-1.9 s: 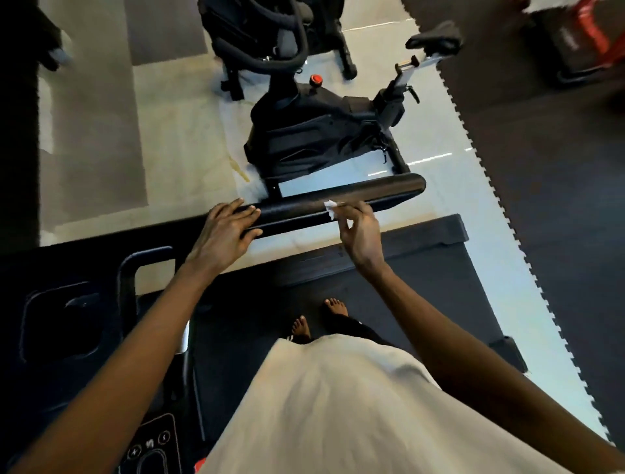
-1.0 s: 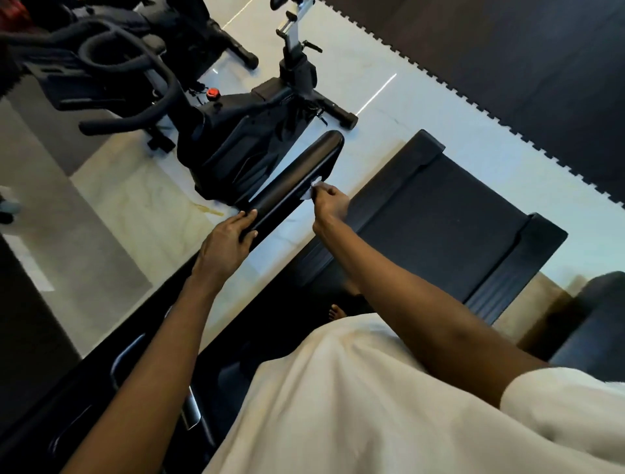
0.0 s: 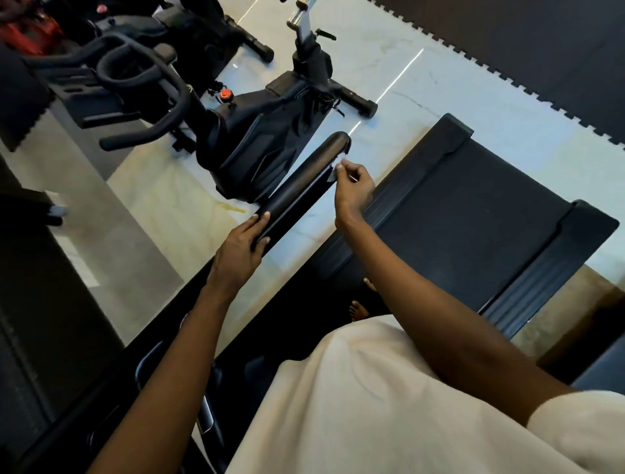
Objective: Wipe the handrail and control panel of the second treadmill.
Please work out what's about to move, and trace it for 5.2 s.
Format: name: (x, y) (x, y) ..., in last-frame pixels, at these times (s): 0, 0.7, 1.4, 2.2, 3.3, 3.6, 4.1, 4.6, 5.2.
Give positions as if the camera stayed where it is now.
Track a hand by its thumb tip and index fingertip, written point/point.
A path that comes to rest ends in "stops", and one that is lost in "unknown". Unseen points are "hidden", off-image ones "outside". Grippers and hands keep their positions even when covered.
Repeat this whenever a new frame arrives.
crumpled white wipe: (335, 173) (324, 194) (294, 217) (268, 252) (193, 298) (185, 306) (175, 354) (177, 355) (169, 353)
left hand: (264, 239)/(264, 214) (232, 273)/(231, 248) (213, 296)/(206, 273) (206, 319)/(192, 293) (197, 358)/(167, 350) (200, 374)/(171, 369) (211, 390)/(184, 387) (223, 406)/(193, 417) (218, 409)/(192, 424)
right hand: (338, 168)/(337, 166) (324, 197)/(324, 195) (299, 217)/(299, 215) (267, 256)/(266, 256) (203, 291)/(201, 302) (193, 301)/(188, 305) (180, 345)/(179, 352) (180, 339)/(176, 349) (175, 348)/(177, 358)

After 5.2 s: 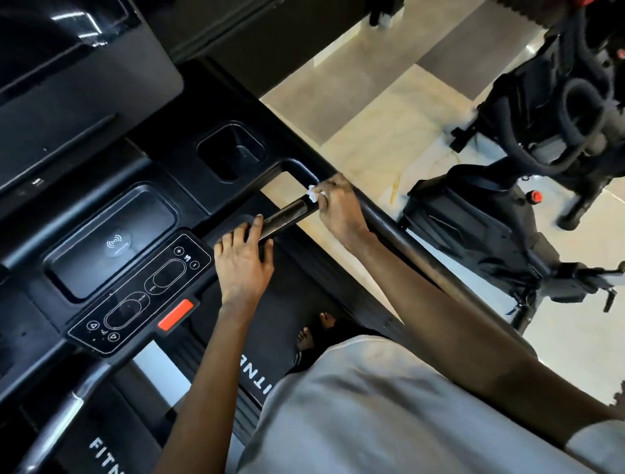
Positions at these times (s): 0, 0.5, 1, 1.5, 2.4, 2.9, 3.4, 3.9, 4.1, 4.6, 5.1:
crumpled white wipe: (313, 193) (294, 209) (297, 165) (279, 216) (293, 212) (321, 213) (310, 213) (277, 225) (269, 223) (221, 255) (261, 250)
left hand: (266, 242)/(254, 220) (254, 253)/(241, 229) (260, 245)/(243, 226) (226, 269)/(200, 236) (236, 258)/(219, 234) (236, 258)/(221, 237) (235, 261)/(221, 237) (233, 266)/(211, 237) (224, 273)/(177, 227) (206, 285)/(148, 241) (200, 293)/(141, 248)
right hand: (318, 199)/(308, 200) (303, 212)/(291, 212) (307, 167)/(297, 168) (288, 221)/(276, 216) (302, 215)/(295, 208) (322, 205)/(321, 206) (312, 216)/(312, 209) (289, 228)/(279, 219) (279, 224)/(268, 216) (233, 251)/(219, 246) (257, 255)/(257, 245)

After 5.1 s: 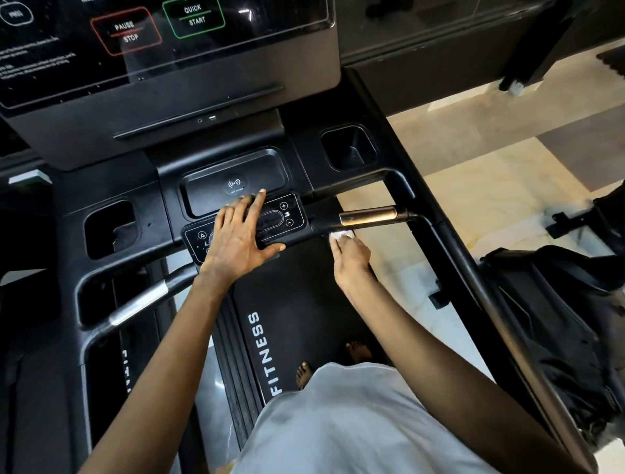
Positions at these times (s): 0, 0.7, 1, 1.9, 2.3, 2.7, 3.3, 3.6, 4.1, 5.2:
crumpled white wipe: (341, 236) (318, 238) (294, 221) (265, 207) (269, 209) (262, 206) (288, 201) (294, 204) (283, 230) (231, 249)
left hand: (283, 246)/(258, 191) (264, 250)/(228, 200) (254, 253)/(221, 205) (241, 239)/(204, 214) (243, 237)/(190, 214) (240, 237)/(172, 226) (233, 244)/(188, 237) (233, 241)/(185, 235) (224, 248)/(186, 245) (213, 277)/(177, 267)
right hand: (336, 238)/(339, 230) (321, 241)/(323, 234) (300, 228)/(300, 214) (284, 229)/(266, 196) (283, 202)/(261, 192) (270, 199)/(259, 193) (295, 197)/(283, 186) (305, 204)/(294, 201) (292, 228)/(278, 228) (248, 250)/(228, 246)

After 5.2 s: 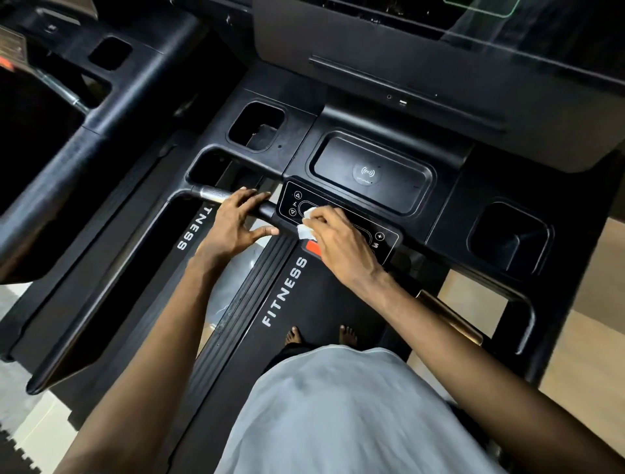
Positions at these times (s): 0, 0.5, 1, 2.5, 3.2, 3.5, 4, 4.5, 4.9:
crumpled white wipe: (307, 226) (290, 190) (274, 202) (224, 198) (190, 192) (220, 195) (174, 177) (186, 160) (210, 143)
left hand: (278, 230)/(266, 196) (259, 220)/(252, 192) (249, 214)/(246, 192) (177, 204)/(163, 183) (162, 222)/(149, 202) (160, 216)/(148, 199) (159, 215)/(148, 199) (170, 198)/(161, 184) (184, 177)/(174, 166)
right hand: (317, 239)/(307, 222) (300, 190)/(295, 174) (282, 208)/(276, 205) (228, 206)/(226, 193) (197, 198)/(193, 190) (220, 199)/(218, 188) (184, 184)/(172, 175) (196, 172)/(184, 161) (217, 150)/(213, 145)

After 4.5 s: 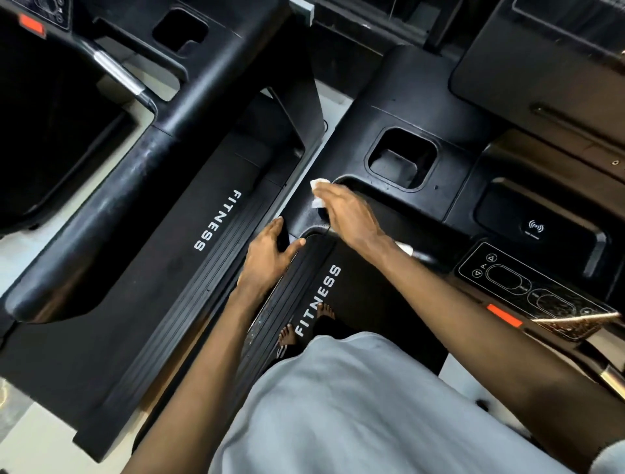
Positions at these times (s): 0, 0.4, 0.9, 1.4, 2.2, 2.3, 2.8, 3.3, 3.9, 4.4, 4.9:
crumpled white wipe: (318, 192) (349, 175) (363, 173) (358, 139) (368, 123) (388, 111) (384, 90) (436, 144) (449, 169) (398, 164) (375, 164)
left hand: (304, 238)/(279, 216) (320, 214)/(295, 195) (331, 195)/(312, 174) (339, 183)/(318, 159) (352, 176)/(326, 145) (354, 176)/(329, 142) (355, 176)/(333, 136) (360, 179)/(343, 131) (364, 179)/(344, 131) (361, 180)/(345, 134) (359, 180)/(344, 134)
right hand: (330, 207)/(315, 192) (359, 184)/(350, 176) (375, 187)/(364, 164) (366, 169)/(358, 134) (372, 136)/(381, 115) (388, 127)/(400, 109) (379, 103)/(399, 89) (430, 159)/(444, 140) (452, 199)/(461, 164) (413, 170)/(402, 162) (385, 171)/(389, 180)

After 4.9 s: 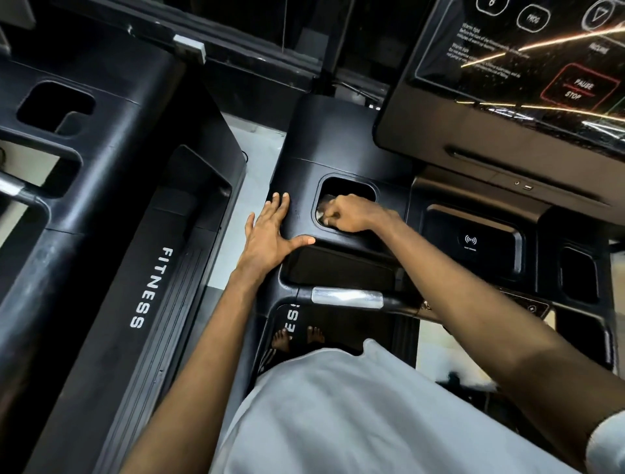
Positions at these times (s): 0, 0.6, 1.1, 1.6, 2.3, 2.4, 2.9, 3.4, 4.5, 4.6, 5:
crumpled white wipe: (321, 215) (338, 224) (353, 232) (390, 237) (399, 231) (411, 219) (437, 250) (452, 237) (514, 256) (518, 260) (540, 256)
left hand: (312, 238)/(283, 193) (313, 239)/(284, 194) (320, 240)/(318, 213) (354, 247)/(347, 224) (390, 254)/(379, 217) (397, 253)/(384, 217) (407, 246)/(394, 215) (476, 275)/(458, 261) (514, 297)/(503, 278) (528, 304)/(518, 283) (549, 301)/(525, 280)
right hand: (333, 220)/(339, 229) (350, 224)/(351, 230) (364, 236)/(357, 231) (397, 239)/(391, 239) (413, 228)/(404, 226) (425, 216)/(411, 214) (439, 249)/(439, 248) (455, 239)/(445, 235) (511, 264)/(507, 262) (519, 266)/(515, 265) (547, 264)/(535, 254)

